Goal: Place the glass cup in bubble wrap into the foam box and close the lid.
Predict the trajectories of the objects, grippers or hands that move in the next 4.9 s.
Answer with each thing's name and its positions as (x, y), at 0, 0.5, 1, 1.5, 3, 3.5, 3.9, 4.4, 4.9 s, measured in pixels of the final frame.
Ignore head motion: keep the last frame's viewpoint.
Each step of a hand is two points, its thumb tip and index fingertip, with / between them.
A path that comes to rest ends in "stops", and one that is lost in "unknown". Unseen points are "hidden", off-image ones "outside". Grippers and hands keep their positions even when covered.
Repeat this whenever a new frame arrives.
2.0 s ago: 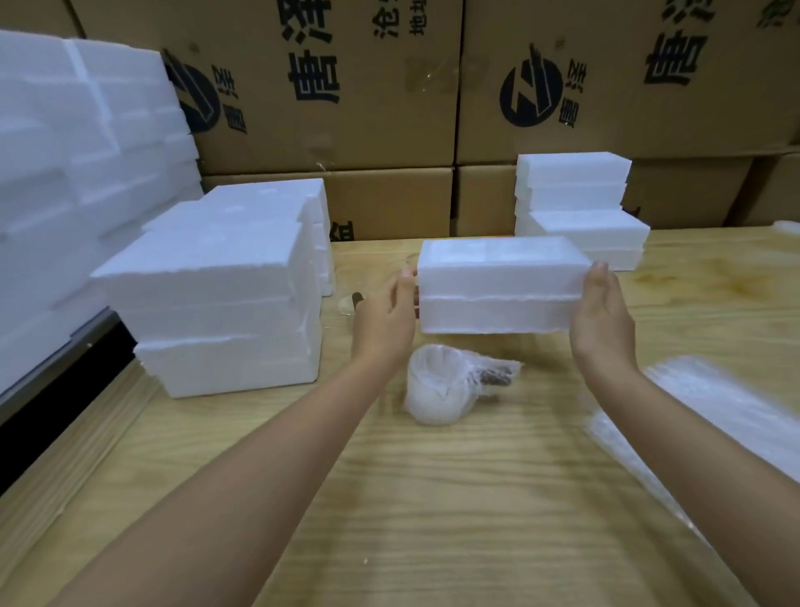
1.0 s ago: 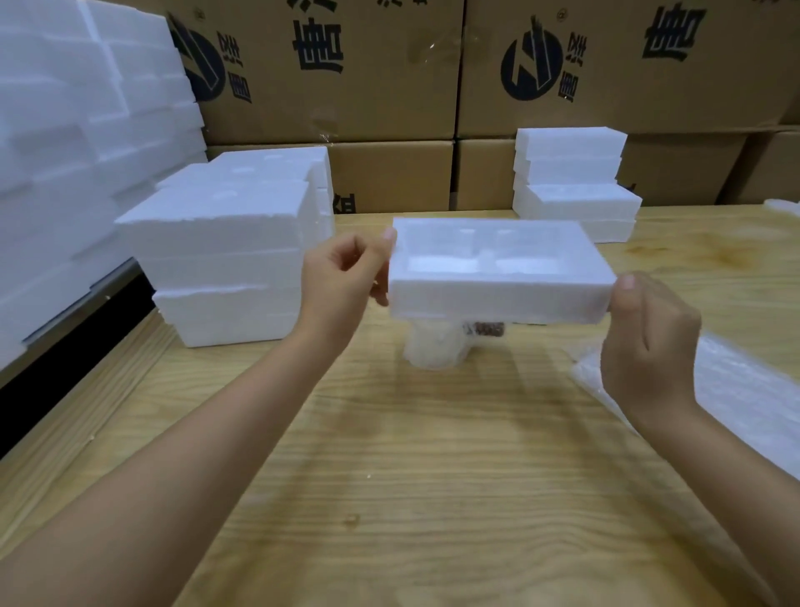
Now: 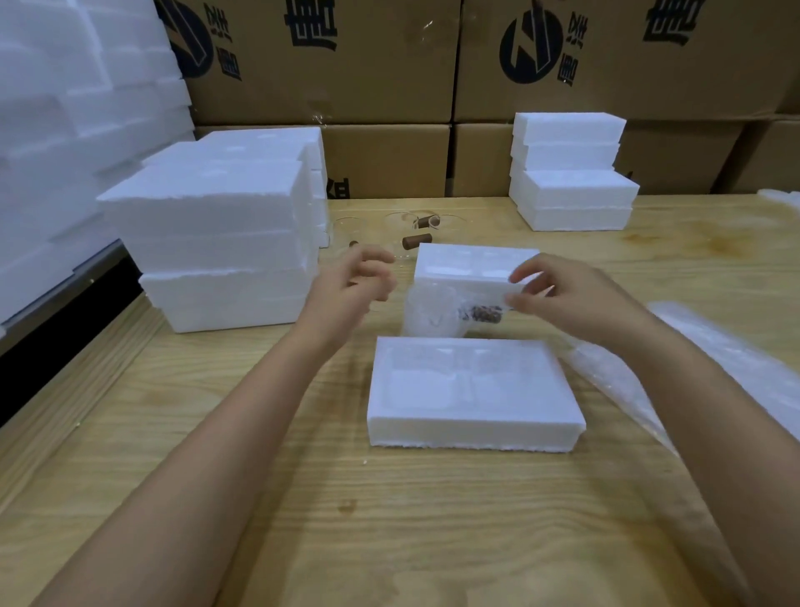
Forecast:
bubble-wrapped glass cup: (444, 309) (443, 297) (452, 260) (444, 271) (435, 286) (439, 351) stops
left hand: (396, 279)/(399, 264) (424, 282)/(425, 263) (420, 246)/(422, 241) (407, 248)/(420, 270) (415, 252)/(406, 278) (428, 322)/(408, 337) (414, 335)/(404, 338) (414, 342)/(417, 313) (418, 367)/(440, 333)
right hand: (501, 293)/(507, 285) (480, 296)/(478, 289) (498, 244)/(500, 280) (485, 265)/(485, 303) (495, 291)/(495, 283) (502, 352)/(501, 331) (484, 365)/(489, 342) (479, 375)/(474, 350) (475, 357)/(484, 351)

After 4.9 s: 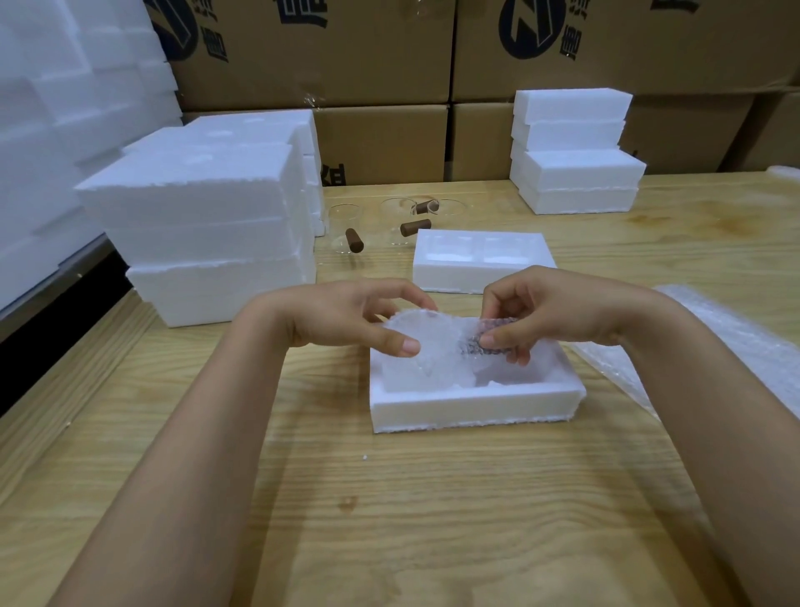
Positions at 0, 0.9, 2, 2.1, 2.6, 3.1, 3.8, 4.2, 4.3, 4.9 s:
white foam box base: (475, 386) (475, 386) (475, 386) (475, 386) (475, 386) (478, 410) (478, 397) (477, 349) (476, 350) (451, 395)
white foam box lid: (481, 258) (472, 257) (485, 292) (474, 313) (478, 327) (478, 337) (477, 325) (472, 291) (473, 292) (451, 327)
bubble-wrapped glass cup: (438, 349) (442, 370) (442, 370) (442, 370) hidden hidden hidden hidden hidden hidden
left hand: (418, 358)/(440, 322) (395, 241)/(397, 261) (400, 309)/(383, 273) (389, 326)/(377, 293) (411, 351)/(393, 314) (411, 406)/(400, 336) (395, 423)/(398, 310) (366, 370)/(391, 274) (367, 368)/(392, 275) (391, 404)/(357, 279)
right hand: (477, 346)/(486, 340) (551, 249)/(537, 273) (576, 263)/(557, 243) (589, 297)/(550, 259) (582, 320)/(544, 277) (586, 347)/(563, 296) (539, 406)/(559, 300) (572, 349)/(550, 261) (578, 348)/(552, 261) (507, 409)/(539, 309)

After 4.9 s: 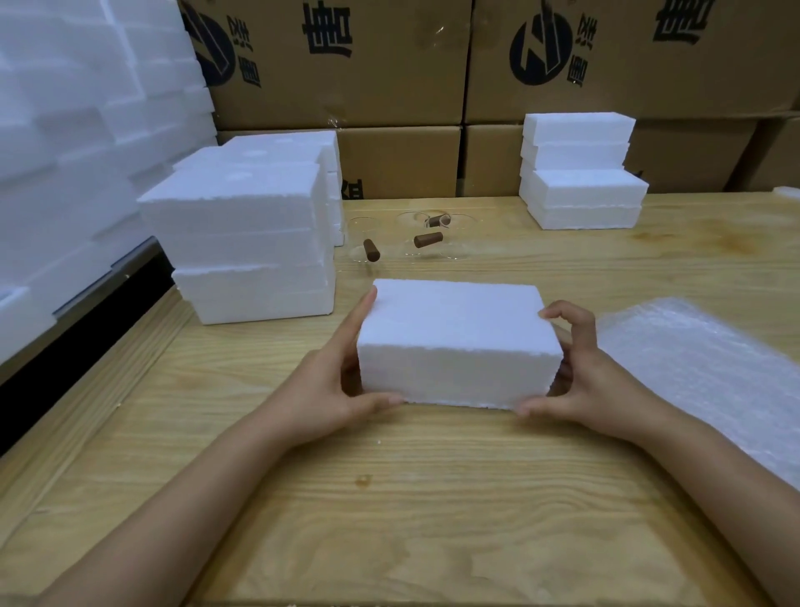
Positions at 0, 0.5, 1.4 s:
white foam box base: (458, 388) (315, 413) (231, 363)
white foam box lid: (459, 328) (319, 350) (234, 310)
left hand: (403, 396)/(377, 283) (240, 352)/(236, 320) (151, 304)/(145, 277)
right hand: (508, 404)/(537, 313) (383, 408)/(402, 325) (284, 358)/(308, 281)

